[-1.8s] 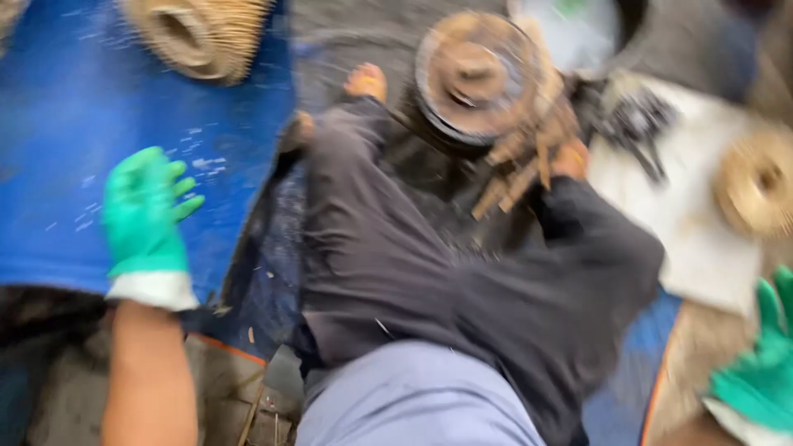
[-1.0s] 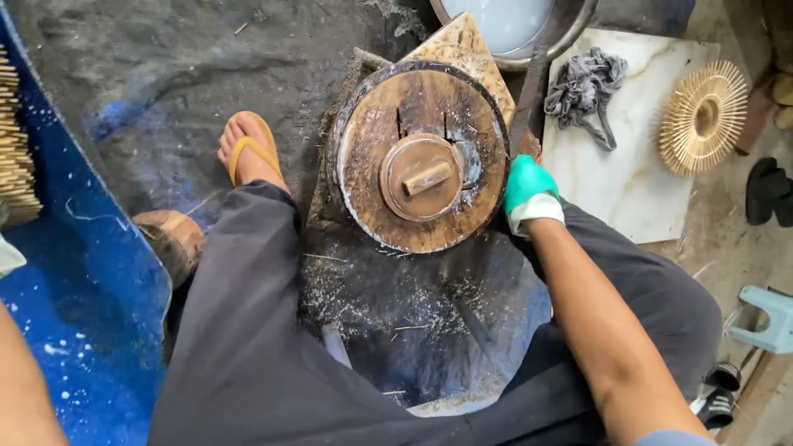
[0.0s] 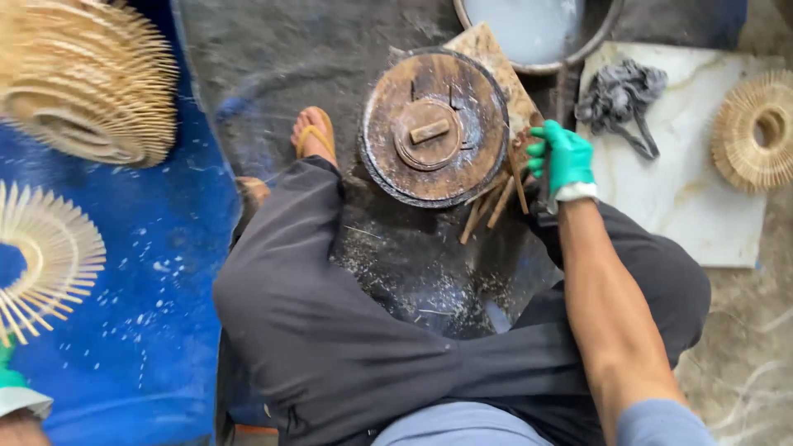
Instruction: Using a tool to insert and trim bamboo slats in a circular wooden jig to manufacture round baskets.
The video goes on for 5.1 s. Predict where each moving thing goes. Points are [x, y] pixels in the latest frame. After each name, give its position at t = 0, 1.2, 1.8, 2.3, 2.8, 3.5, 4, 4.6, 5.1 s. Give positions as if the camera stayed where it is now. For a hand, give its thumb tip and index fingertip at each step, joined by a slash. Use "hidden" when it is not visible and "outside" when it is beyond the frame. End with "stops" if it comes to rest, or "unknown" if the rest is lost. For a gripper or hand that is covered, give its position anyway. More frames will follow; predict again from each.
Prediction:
spoked bamboo ring: [19, 263] [450, 184] [447, 171] [452, 173] [457, 181] [444, 179] [433, 160] [421, 176] [435, 158]
long dark metal blade tool: [556, 130] [609, 237] [559, 403] [540, 396] [542, 390] [542, 407] [556, 438] [536, 406] [538, 412]
left hand: [233, 127]/[224, 110] [369, 192]/[360, 181] [374, 192]/[368, 175] [377, 199]/[370, 178] [392, 218]/[381, 185] [373, 206]/[366, 181] [361, 197]/[352, 181] [382, 228]/[365, 190] [365, 201]/[353, 186]
right hand: [546, 122]/[532, 133] [583, 185]/[571, 179] [546, 300]/[540, 250] [515, 302]/[488, 269] [513, 302]/[485, 271] [510, 309]/[484, 275] [513, 308]/[486, 269] [511, 308]/[478, 272] [504, 316]/[479, 279]

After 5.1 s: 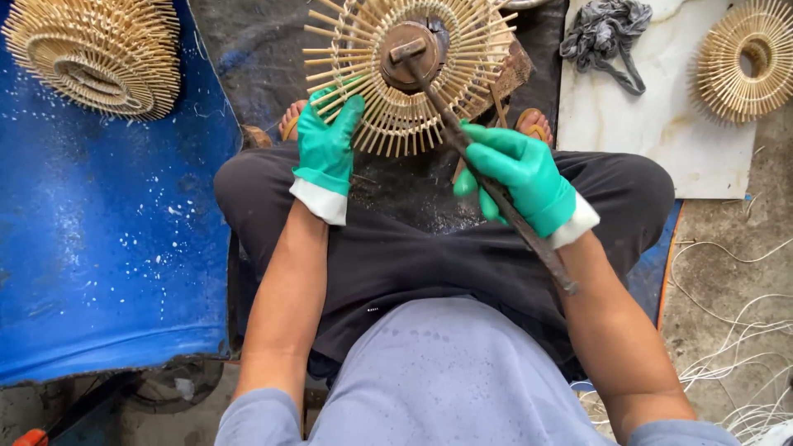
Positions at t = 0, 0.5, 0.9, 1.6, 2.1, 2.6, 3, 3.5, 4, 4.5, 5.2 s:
spoked bamboo ring: [413, 53] [407, 48] [413, 54] [407, 57] [420, 50] [408, 60] [400, 49] [410, 50] [401, 51] stops
long dark metal blade tool: [491, 183] [486, 179] [506, 196] [492, 180] [494, 182] [491, 188] [490, 174] [488, 176] [499, 194] [485, 174] [487, 182]
left hand: [355, 104]/[344, 94] [366, 113]/[352, 85] [354, 104]/[343, 89] [359, 104]/[347, 84] [357, 103]/[349, 84] [349, 98]/[339, 83] [369, 110]/[350, 78] [354, 99]/[343, 77] [350, 101]/[338, 85] [362, 110]/[345, 81] [350, 105]/[340, 90]

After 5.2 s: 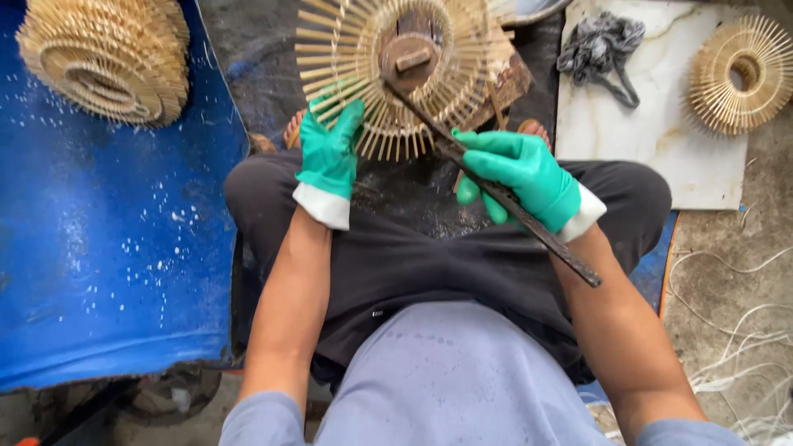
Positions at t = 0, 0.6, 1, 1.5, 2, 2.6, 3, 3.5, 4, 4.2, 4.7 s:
spoked bamboo ring: [403, 52] [401, 53] [404, 59] [403, 46] [412, 56] [405, 64] [410, 62] [376, 53] [297, 32] [283, 18] [286, 11]
long dark metal blade tool: [491, 186] [490, 172] [491, 186] [490, 177] [489, 179] [497, 189] [496, 183] [574, 156] [517, 118] [469, 31] [469, 31]
long thin bamboo stick: [491, 101] [491, 101] [491, 101] [491, 101] [491, 101] [491, 101] [491, 101] [491, 101] [491, 101] [491, 101] [497, 68]
left hand: [355, 110]/[344, 95] [359, 112]/[346, 95] [352, 110]/[343, 94] [367, 124]/[353, 95] [351, 112]/[339, 97] [346, 113]/[336, 95] [345, 110]/[337, 94] [315, 109]/[302, 96] [256, 94]/[234, 80] [247, 86]/[224, 72] [252, 73]/[233, 59]
right hand: [478, 148]/[457, 134] [477, 145]/[453, 130] [472, 152]/[447, 140] [479, 145]/[450, 135] [470, 155]/[447, 145] [475, 155]/[452, 143] [479, 153]/[456, 142] [540, 111]/[516, 94] [501, 124]/[537, 108] [482, 135]/[511, 133] [484, 112]/[490, 129]

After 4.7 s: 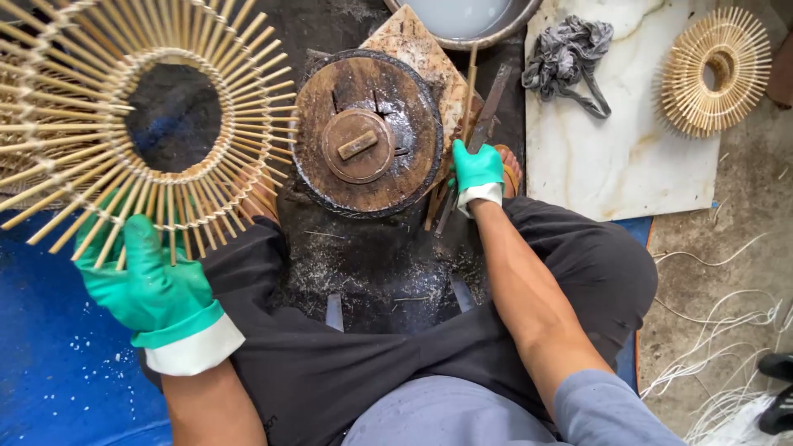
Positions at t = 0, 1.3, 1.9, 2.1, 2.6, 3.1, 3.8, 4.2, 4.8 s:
spoked bamboo ring: [171, 118] [361, 139] [357, 142] [358, 143] [356, 144] [359, 133] [362, 149] [362, 146] [362, 138]
round wooden jig: [361, 139] [361, 139] [345, 143] [346, 146] [348, 149] [357, 139] stops
long thin bamboo stick: [468, 105] [450, 70] stops
left hand: [137, 224]/[106, 206] [301, 175]/[256, 153] [302, 181]/[271, 172] [312, 194]/[282, 189] [351, 118]/[332, 98] [359, 109]/[342, 114] [316, 118]/[318, 116] [357, 117]/[334, 119] [316, 123]/[306, 131]
right hand: [456, 140]/[464, 156] [425, 118]/[446, 113] [410, 130]/[443, 96] [412, 115]/[438, 82] [364, 114]/[396, 124] [364, 112]/[390, 121] [399, 95]/[426, 114] [363, 121]/[396, 131] [422, 79]/[440, 103]

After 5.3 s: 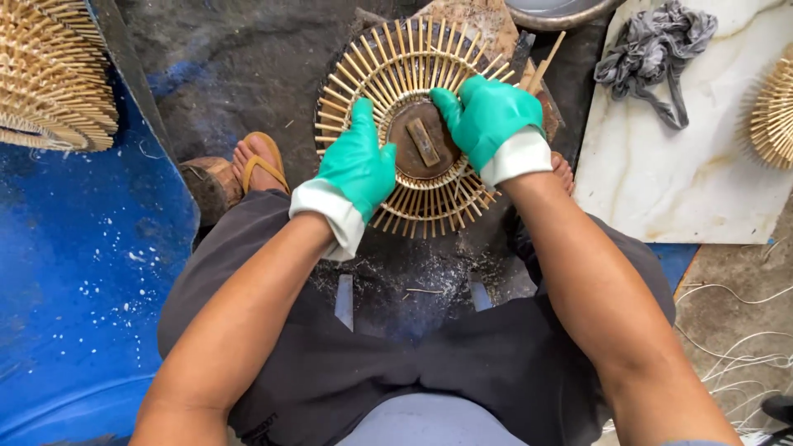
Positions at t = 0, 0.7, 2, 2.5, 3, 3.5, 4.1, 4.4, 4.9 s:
spoked bamboo ring: [421, 131] [419, 130] [427, 95] [424, 93] [424, 98] [425, 101] [442, 99] [445, 86] [442, 91]
long dark metal blade tool: [522, 56] [522, 56] [522, 56] [522, 56] [521, 102] [522, 103] [773, 281] [661, 373] [594, 324]
round wooden jig: [423, 140] [420, 138] [456, 103] [454, 101] [446, 110] [444, 106] [469, 121] [475, 106] [477, 107]
left hand: [389, 149]/[352, 98] [401, 177]/[358, 105] [438, 146]/[423, 63] [429, 145]/[429, 67] [424, 151]/[422, 74] [415, 136]/[412, 68] [450, 141]/[456, 66] [454, 134]/[440, 67] [458, 127]/[441, 78]
right hand: [434, 93]/[468, 112] [428, 88]/[464, 109] [517, 105]/[525, 120] [507, 125]/[509, 125] [501, 130]/[488, 124] [508, 126]/[501, 122] [727, 188]/[679, 160] [573, 263]/[578, 219] [531, 246]/[515, 217]

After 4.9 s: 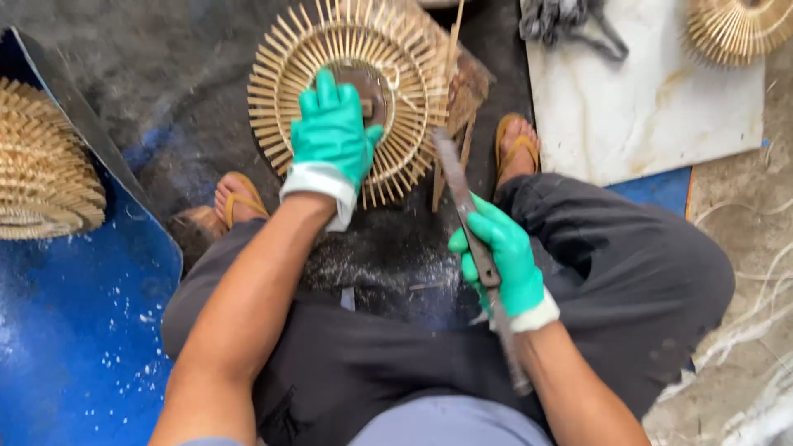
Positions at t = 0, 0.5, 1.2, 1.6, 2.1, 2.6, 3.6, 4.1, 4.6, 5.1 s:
spoked bamboo ring: [353, 102] [359, 99] [351, 96] [351, 105] [352, 105] [346, 109] [328, 116] stops
long dark metal blade tool: [482, 260] [485, 248] [477, 258] [473, 257] [466, 274] [524, 247] [517, 198] [513, 207] [480, 222] [459, 252]
round wooden jig: [363, 104] [370, 106] [363, 101] [362, 108] [366, 107] [362, 113] [342, 118] [346, 117] [340, 108] [348, 112]
left hand: [378, 128]/[348, 91] [377, 134]/[353, 99] [374, 136]/[352, 100] [375, 141]/[332, 79] [376, 137]/[339, 74] [361, 144]/[347, 82] [345, 150]/[332, 96] [333, 132]/[333, 92] [357, 141]/[315, 75] [339, 135]/[326, 71]
right hand: [473, 214]/[457, 193] [480, 206]/[467, 181] [470, 220]/[458, 195] [469, 217]/[456, 191] [465, 228]/[452, 203] [514, 194]/[510, 163] [436, 170]/[422, 157] [440, 173]/[425, 161] [477, 182]/[479, 152] [448, 216]/[439, 188]

